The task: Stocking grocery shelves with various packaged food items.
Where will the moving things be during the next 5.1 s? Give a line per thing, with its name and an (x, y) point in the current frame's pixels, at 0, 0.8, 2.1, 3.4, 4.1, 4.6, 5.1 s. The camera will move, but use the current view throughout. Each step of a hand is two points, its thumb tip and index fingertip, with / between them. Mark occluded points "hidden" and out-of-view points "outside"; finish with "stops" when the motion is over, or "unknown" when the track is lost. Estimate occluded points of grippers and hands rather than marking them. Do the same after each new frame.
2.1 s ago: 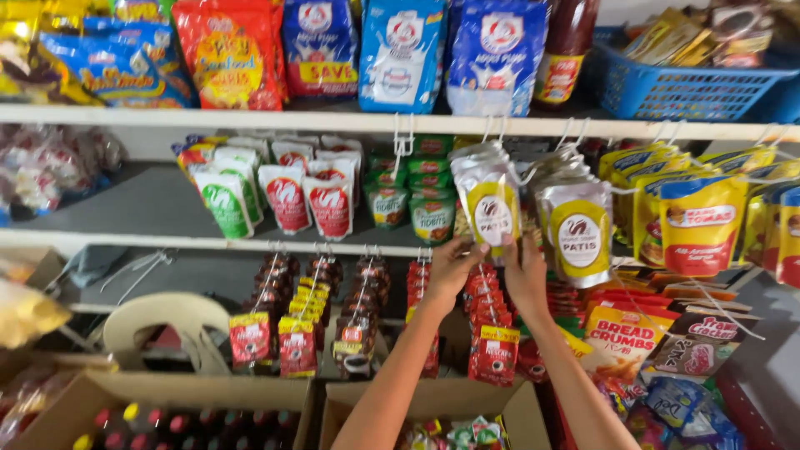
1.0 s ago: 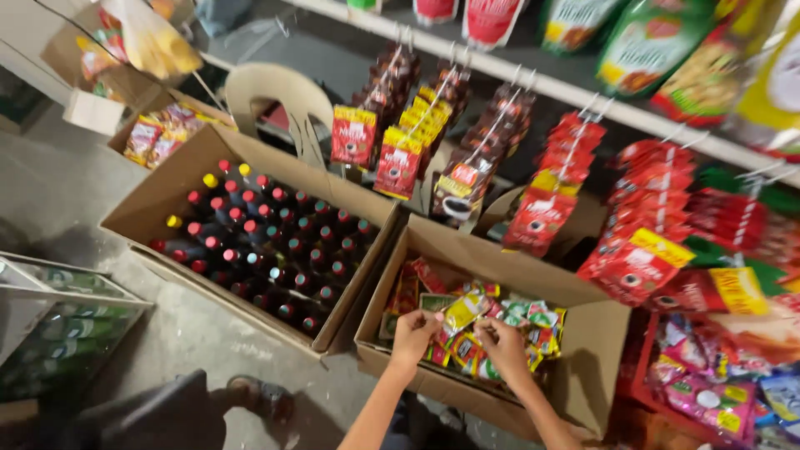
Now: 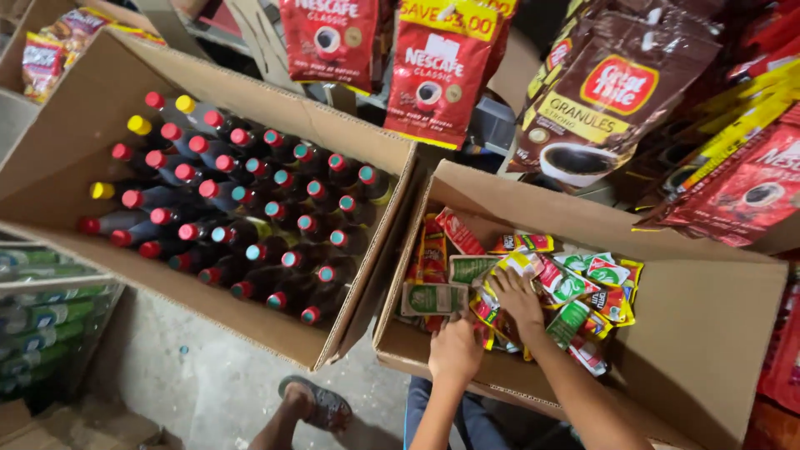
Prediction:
silver and yellow Patis pouch: (508, 273) hidden outside hidden hidden hidden hidden
left hand: (481, 330)/(470, 333) (519, 370)/(511, 343) unknown
right hand: (506, 293)/(493, 272) (537, 370)/(525, 356) unknown

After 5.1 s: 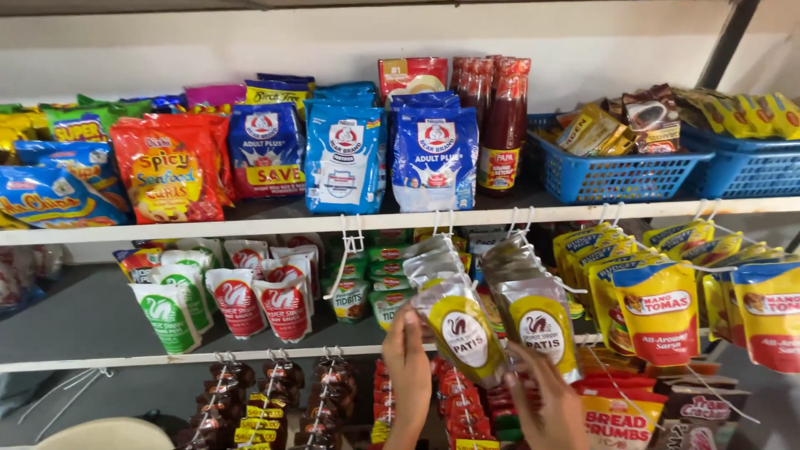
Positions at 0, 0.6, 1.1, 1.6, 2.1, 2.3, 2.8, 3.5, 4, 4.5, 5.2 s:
silver and yellow Patis pouch: (462, 331) (451, 334) (451, 334) (451, 334) (451, 334) (451, 334) (451, 332) (447, 331) (450, 335) (445, 338) (450, 331)
left hand: (418, 318)/(426, 304) (539, 314)/(527, 275) (546, 305)/(536, 274) (554, 306)/(532, 280) (433, 295)/(434, 285) (423, 284)/(423, 267) (426, 288)/(425, 273) (430, 284)/(427, 273) (436, 287)/(431, 280) (450, 285)/(447, 278) (446, 351)/(431, 326)
right hand: (509, 375)/(514, 344) (565, 326)/(560, 323) (569, 331)/(559, 332) (569, 305)/(556, 295) (565, 351)/(568, 339) (499, 295)/(489, 273) (489, 277)/(460, 267) (488, 274)/(453, 262) (486, 270)/(451, 260) (466, 294)/(465, 280) (479, 350)/(478, 350)

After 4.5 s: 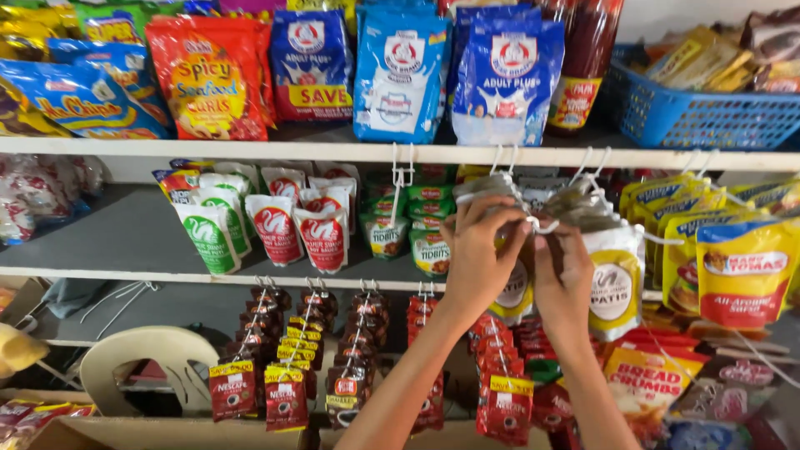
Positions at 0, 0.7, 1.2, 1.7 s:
silver and yellow Patis pouch: (512, 283) (514, 277) (496, 270) (496, 270)
left hand: (527, 227)/(523, 220) (509, 296)/(492, 270) (484, 411)/(501, 416) outside
right hand: (540, 239)/(540, 224) (541, 299)/(538, 299) (529, 435)/(526, 430) outside

